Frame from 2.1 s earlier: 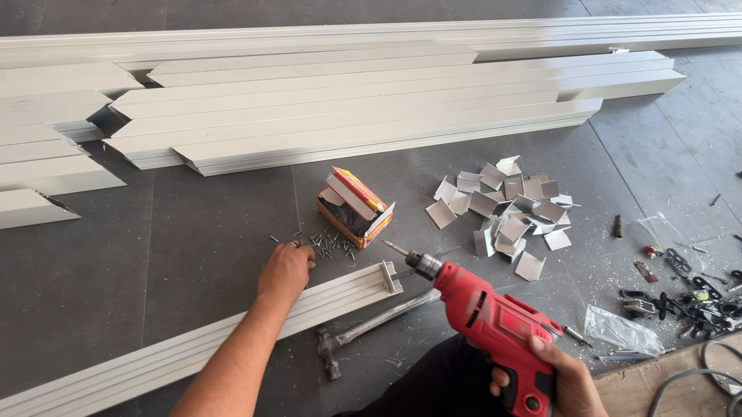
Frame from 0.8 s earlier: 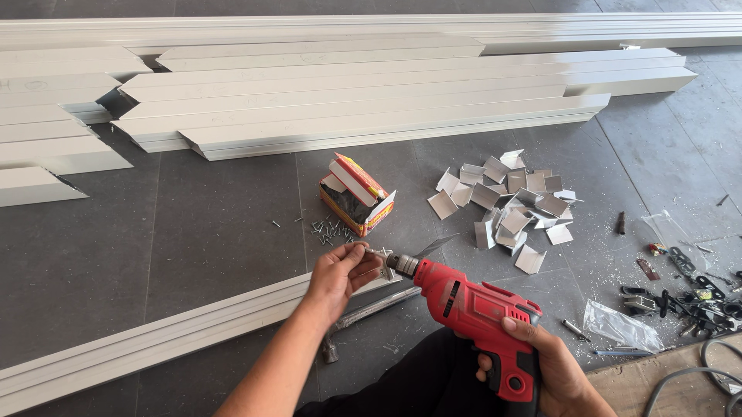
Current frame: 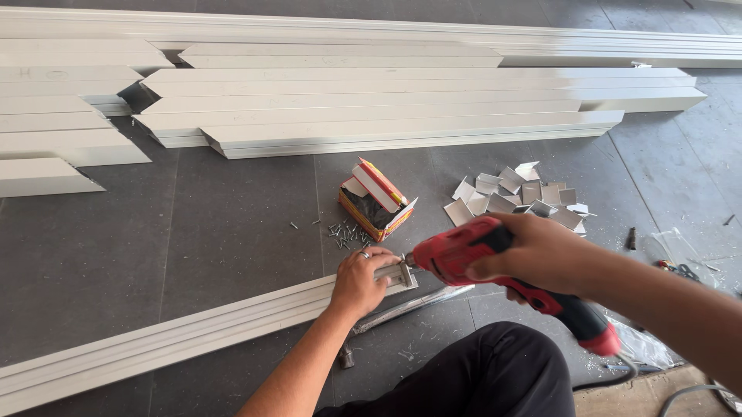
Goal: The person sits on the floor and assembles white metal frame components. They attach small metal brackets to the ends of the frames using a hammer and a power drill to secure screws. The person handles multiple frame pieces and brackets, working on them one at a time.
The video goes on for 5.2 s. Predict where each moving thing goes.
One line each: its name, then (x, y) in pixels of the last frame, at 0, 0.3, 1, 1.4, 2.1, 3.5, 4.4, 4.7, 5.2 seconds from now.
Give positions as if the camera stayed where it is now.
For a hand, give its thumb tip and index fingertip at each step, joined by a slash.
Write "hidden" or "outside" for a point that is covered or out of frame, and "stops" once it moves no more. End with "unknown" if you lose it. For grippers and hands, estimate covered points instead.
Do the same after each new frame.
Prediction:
red power drill: (481, 253) (463, 240) (437, 245) (431, 249) (430, 248) outside hidden hidden hidden
long white grooved frame piece: (203, 334) (202, 333) (202, 330) (203, 332) (201, 330) (210, 333) (185, 345) (191, 344) (198, 338)
metal try square: (450, 256) (450, 256) (450, 256) (450, 256) (450, 256) (450, 256) (450, 274) (449, 262) (452, 261)
left hand: (390, 280)/(397, 262) (390, 283)/(393, 262) (409, 294)/(391, 251) (406, 298)/(393, 252) (404, 294)/(390, 252) (384, 301)/(370, 252) (358, 317)/(347, 267) stops
right hand: (463, 274)/(470, 246) (439, 259)/(444, 230) (431, 278)/(427, 230) (433, 283)/(425, 233) (438, 280)/(423, 232) outside/(492, 369) (433, 279)/(435, 270) (436, 265)/(436, 259) (440, 269)/(438, 263)

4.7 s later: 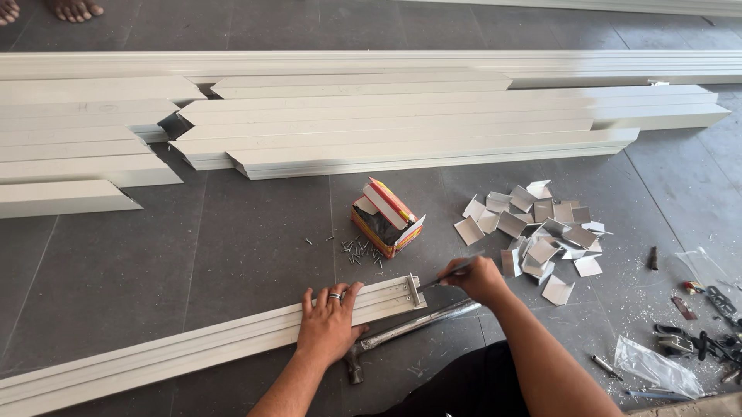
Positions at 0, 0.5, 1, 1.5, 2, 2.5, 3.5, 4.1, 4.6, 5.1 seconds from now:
long white grooved frame piece: (209, 345) (215, 340) (212, 342) (215, 334) (208, 336) (217, 333) (220, 335) (219, 332) (216, 335) (225, 329)
metal-handled hammer: (400, 330) (400, 330) (400, 330) (397, 341) (406, 303) (429, 307) (435, 303) (446, 311) (480, 322) (458, 310)
left hand: (367, 329)/(356, 281) (366, 331)/(356, 283) (364, 328)/(355, 282) (363, 318)/(354, 270) (345, 280)/(352, 269) (349, 286)/(353, 271) (353, 308)/(354, 275) stops
right hand: (443, 282)/(443, 276) (447, 286)/(446, 280) (450, 290)/(453, 285) (420, 337)/(428, 309) (428, 341)/(447, 337) (446, 336)/(464, 345) (450, 349)/(455, 302) (468, 358)/(468, 311) (499, 359)/(495, 315) (487, 348)/(487, 311)

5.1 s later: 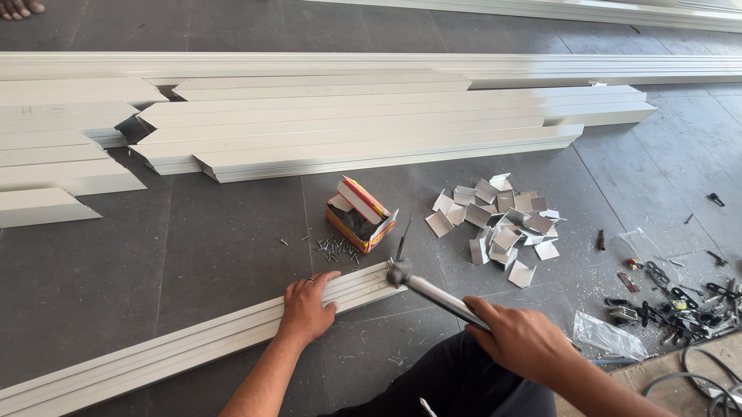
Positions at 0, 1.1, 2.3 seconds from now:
long white grooved frame piece: (206, 339) (205, 340) (50, 402)
metal-handled hammer: (438, 298) (462, 255) (374, 379)
left hand: (335, 306)/(336, 273) (337, 309)/(334, 271) (224, 306)/(200, 280)
right hand: (467, 331)/(464, 296) (476, 293)/(478, 273) (429, 247)/(427, 222)

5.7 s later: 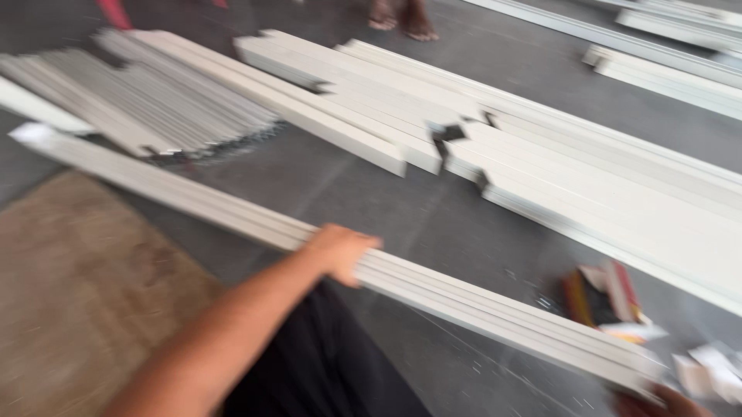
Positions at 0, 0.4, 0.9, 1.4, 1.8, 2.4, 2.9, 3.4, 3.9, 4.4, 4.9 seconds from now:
long white grooved frame piece: (313, 241) (312, 252) (363, 284) (367, 275) (345, 270) stops
small metal angle bracket: hidden (684, 365) (684, 365) (682, 357) (528, 356) (515, 355) (514, 361) (513, 362) (519, 357) stops
left hand: (352, 285)/(371, 251) (338, 276)/(362, 252) (446, 338)/(448, 296) (472, 331)/(468, 294) (519, 348)/(511, 339) (505, 340)/(503, 340) (504, 348)/(501, 345) (503, 348)/(501, 345) (504, 348)/(508, 341) (515, 361)/(508, 354) (492, 336)/(506, 340)
right hand: (630, 384)/(616, 384) (561, 376)/(555, 374) (694, 386)/(709, 385) (706, 371)/(707, 376) (550, 357)/(544, 353) (536, 364)/(536, 356) (536, 370)/(537, 368) (533, 372)/(534, 369) (544, 362)/(538, 358) (542, 360)/(540, 354) (543, 358)/(541, 351)

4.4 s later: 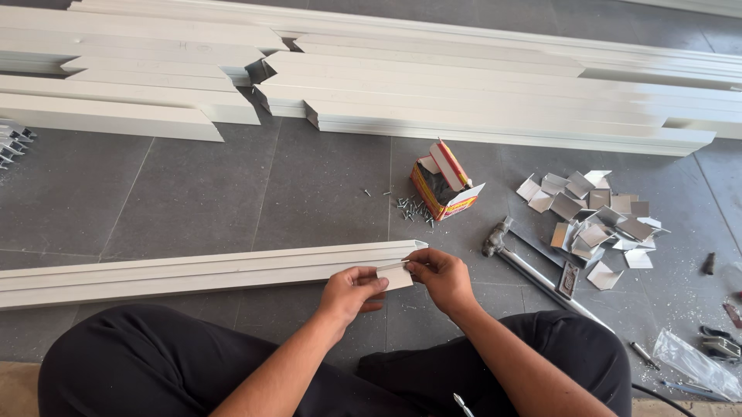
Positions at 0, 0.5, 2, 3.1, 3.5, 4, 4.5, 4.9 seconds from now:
small metal angle bracket: (394, 276) (392, 274) (385, 271) (394, 255) (394, 258) (393, 259) (402, 250) (409, 249)
left hand: (385, 281)/(382, 275) (361, 268)/(376, 265) (372, 267)/(373, 265) (380, 268)/(371, 266) (384, 272)/(372, 268) (385, 275)/(371, 271) (392, 277)/(381, 251) (408, 290)/(388, 249)

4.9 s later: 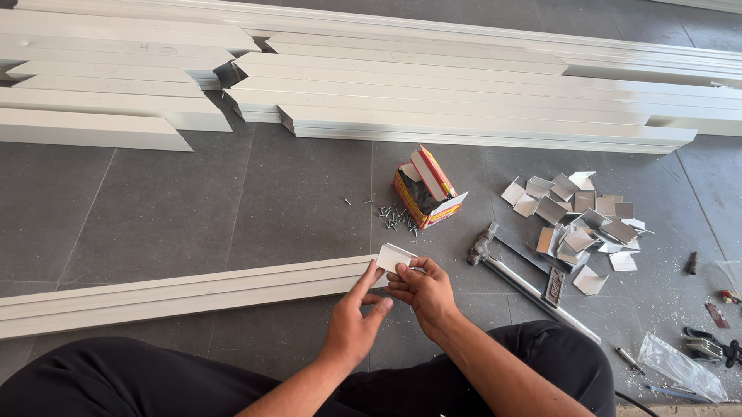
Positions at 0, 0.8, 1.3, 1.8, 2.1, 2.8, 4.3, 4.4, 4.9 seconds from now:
long white grooved frame piece: (185, 294) (185, 294) (185, 294) (185, 294) (185, 294) (217, 288) (230, 282) (232, 278) (243, 276)
metal try square: (540, 269) (540, 269) (540, 269) (540, 269) (540, 269) (540, 269) (540, 269) (540, 269) (510, 242)
small metal angle bracket: (394, 258) (383, 271) (381, 266) (381, 269) (435, 248) (409, 267) stops
left hand: (392, 304)/(371, 260) (362, 277)/(363, 274) (366, 281)/(359, 273) (369, 282)/(363, 285) (373, 306)/(354, 330) (397, 299)/(383, 245) (409, 290)/(392, 249) (409, 289)/(399, 248) (410, 284)/(397, 245)
right hand: (401, 265)/(404, 265) (388, 278)/(384, 272) (387, 273)/(392, 274) (391, 272)/(393, 270) (441, 240)/(440, 242) (412, 267)/(419, 257) (395, 248)/(403, 263) (397, 247)/(401, 256) (493, 262)/(505, 246)

